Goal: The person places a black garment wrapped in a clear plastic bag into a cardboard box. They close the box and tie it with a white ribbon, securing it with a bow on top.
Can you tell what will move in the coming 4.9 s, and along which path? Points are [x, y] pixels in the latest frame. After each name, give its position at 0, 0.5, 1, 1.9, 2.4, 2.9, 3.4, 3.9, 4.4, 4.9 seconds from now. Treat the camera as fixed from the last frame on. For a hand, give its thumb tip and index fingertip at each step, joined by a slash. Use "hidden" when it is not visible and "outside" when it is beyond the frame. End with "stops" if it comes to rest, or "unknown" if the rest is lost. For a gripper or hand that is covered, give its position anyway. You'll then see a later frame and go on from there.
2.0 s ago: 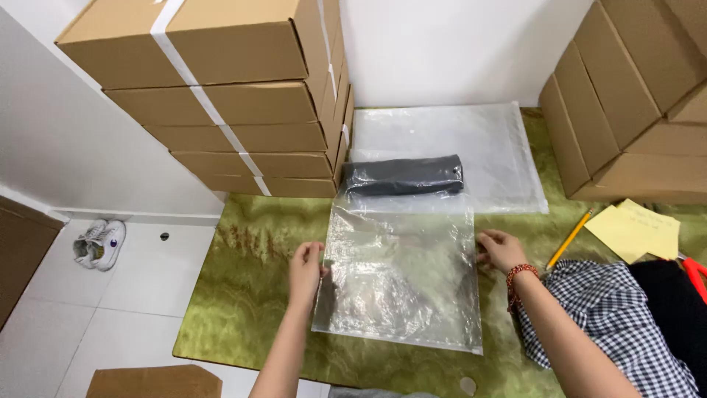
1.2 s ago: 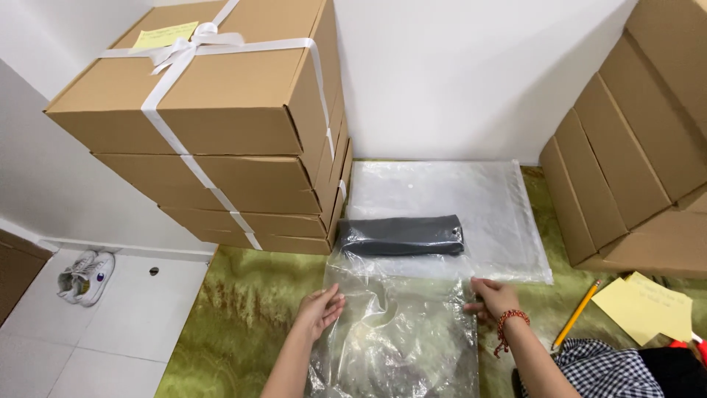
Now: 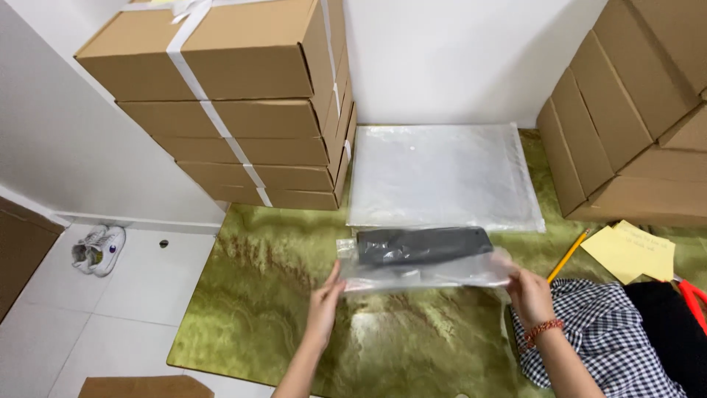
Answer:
black garment in clear plastic bag: [424, 253] [429, 287] [410, 282] [386, 256] [368, 237] [376, 231] [375, 283] [381, 309] [387, 288] [375, 275]
left hand: [344, 281]/[344, 263] [356, 293]/[353, 295] [354, 321]/[342, 305] [346, 267]/[342, 273] [397, 280]/[387, 259] [412, 299]/[390, 256] [387, 319]/[363, 266] [397, 334]/[375, 288] [343, 257]/[341, 259] [331, 270]/[319, 269]
right hand: [512, 271]/[502, 275] [497, 273]/[493, 285] [484, 259]/[484, 268] [445, 233]/[452, 229] [408, 265]/[405, 251] [412, 262]/[410, 246] [440, 259]/[447, 242] [414, 292]/[421, 260] [426, 265]/[429, 239] [448, 255]/[473, 235]

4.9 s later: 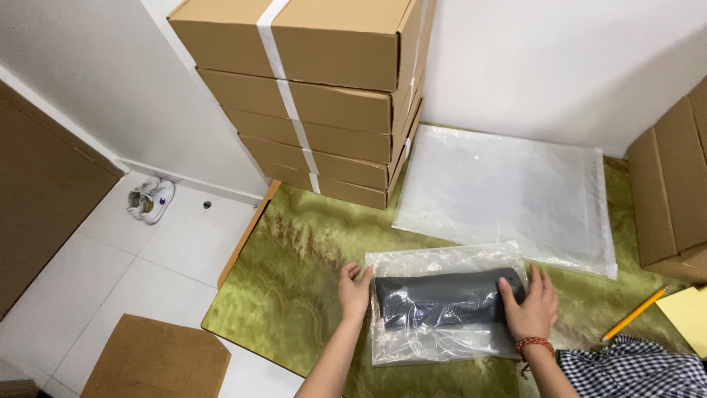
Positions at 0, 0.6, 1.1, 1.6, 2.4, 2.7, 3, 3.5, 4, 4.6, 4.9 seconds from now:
black garment in clear plastic bag: [445, 302] [406, 302] [373, 300] stops
brown cardboard mailer box: outside outside outside outside outside outside outside [630, 196] [555, 250] [563, 242] [558, 177]
left hand: [370, 267]/[357, 264] [336, 271]/[335, 277] [388, 257]/[385, 240] [530, 224]/[546, 215] [520, 210]/[530, 200] [631, 194]/[605, 150] [629, 168]/[572, 115] [454, 216]/[431, 195] [431, 235]/[433, 234] [435, 237]/[418, 230] [425, 241]/[422, 228]
right hand: [501, 281]/[533, 265] [460, 292]/[479, 284] [504, 264]/[512, 248] outside outside outside [654, 198]/outside [644, 284]/[597, 285] [569, 312]/[553, 326] [672, 188]/[663, 199] [586, 65]/[599, 57]

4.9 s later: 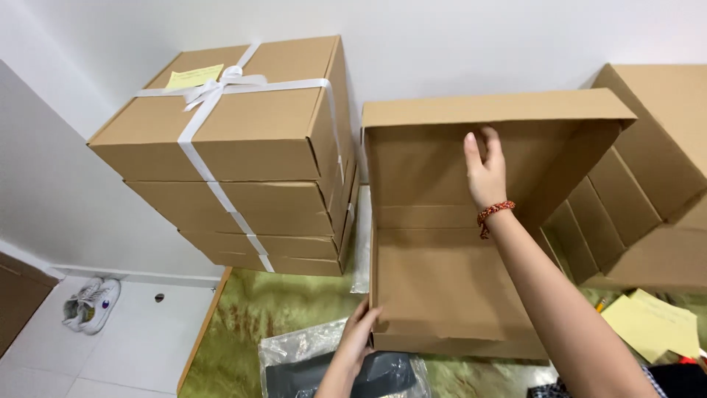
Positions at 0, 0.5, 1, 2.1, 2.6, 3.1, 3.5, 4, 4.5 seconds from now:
black garment in clear plastic bag: [340, 375] [340, 375] [338, 387] outside outside outside [406, 292] [462, 282] [459, 287]
left hand: [379, 308]/[376, 293] [373, 312]/[370, 301] [277, 392]/[243, 389] outside outside outside [320, 315]/[317, 303] [395, 279]/[384, 266] [403, 286]/[393, 269]
right hand: [470, 137]/[480, 126] [414, 209]/[411, 201] outside/[355, 391] [359, 393]/[354, 379] [322, 379]/[343, 362] [320, 377]/[328, 358] [491, 280]/[492, 270] [538, 287]/[535, 275] [536, 201]/[541, 186]

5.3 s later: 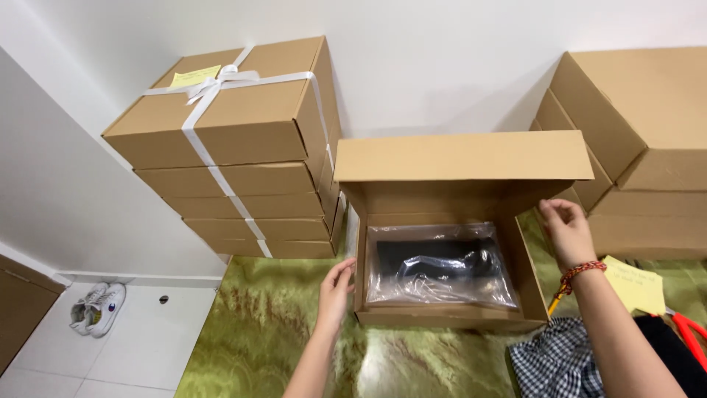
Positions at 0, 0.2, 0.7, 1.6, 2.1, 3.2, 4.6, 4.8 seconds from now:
brown cardboard mailer box: [447, 232] [453, 253] [448, 262] [452, 255] [456, 207] [451, 171] [427, 277] [422, 282]
left hand: [347, 269]/[355, 260] [342, 277]/[350, 267] [329, 296]/[331, 287] [333, 283]/[357, 272] [326, 192]/[343, 178] [357, 157]/[354, 147] [343, 303]/[346, 303] [339, 301]/[341, 304]
right hand: [542, 205]/[547, 205] [580, 230]/[601, 192] [572, 308]/[557, 301] [558, 306]/[565, 268] [566, 194]/[570, 168] [567, 152]/[559, 128] [524, 310]/[516, 297] [525, 318]/[517, 308]

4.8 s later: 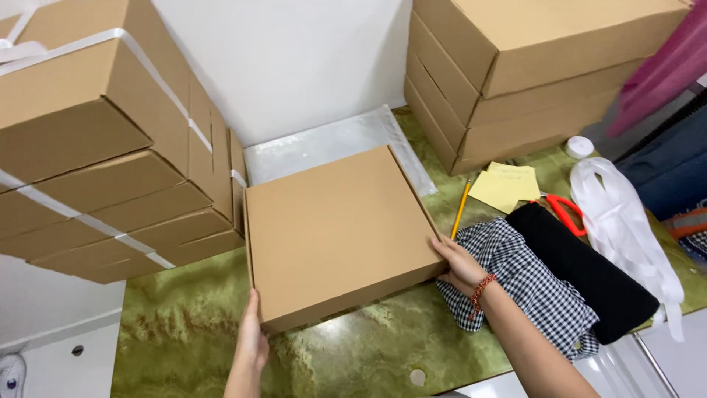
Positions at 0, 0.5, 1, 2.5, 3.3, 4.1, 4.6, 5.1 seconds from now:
long white ribbon: [622, 230] [622, 230] [622, 230] [377, 223] [278, 251] [321, 233] [358, 237] [342, 226]
left hand: [252, 289]/[260, 289] [298, 265]/[281, 248] [409, 261]/[405, 234] [320, 193]/[315, 214] [123, 311]/[122, 321] [259, 243]/[247, 260] [250, 282]/[240, 294] [233, 248]/[234, 265]
right hand: [432, 240]/[426, 232] [451, 239]/[452, 234] [579, 217]/[574, 212] [428, 239]/[420, 228] [381, 213]/[389, 208] [360, 230]/[377, 243] [445, 209]/[458, 221] [418, 198]/[430, 206]

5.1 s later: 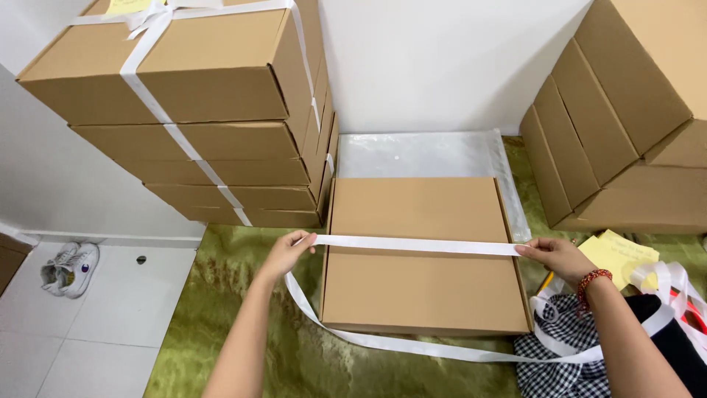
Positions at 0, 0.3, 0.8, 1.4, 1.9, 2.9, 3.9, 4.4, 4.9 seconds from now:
brown cardboard mailer box: [422, 254] [422, 254] [424, 253] [427, 261] [453, 245] [429, 182] stops
long white ribbon: [420, 245] [420, 241] [421, 246] [424, 245] [384, 336] [411, 312] [435, 242] [440, 242] [448, 244]
left hand: [316, 234]/[311, 250] [322, 238]/[323, 248] [324, 245]/[328, 258] [320, 256]/[323, 255] [309, 251]/[322, 255] [327, 214]/[329, 214] [433, 226]/[429, 225] [460, 229]/[452, 227] [476, 238]/[473, 230]
right hand: [515, 247]/[526, 260] [515, 239]/[517, 249] [512, 260]/[504, 261] [524, 268]/[511, 259] [547, 253]/[542, 236] [520, 206]/[525, 211] [444, 245]/[442, 239] [436, 267]/[439, 272] [433, 265]/[436, 270]

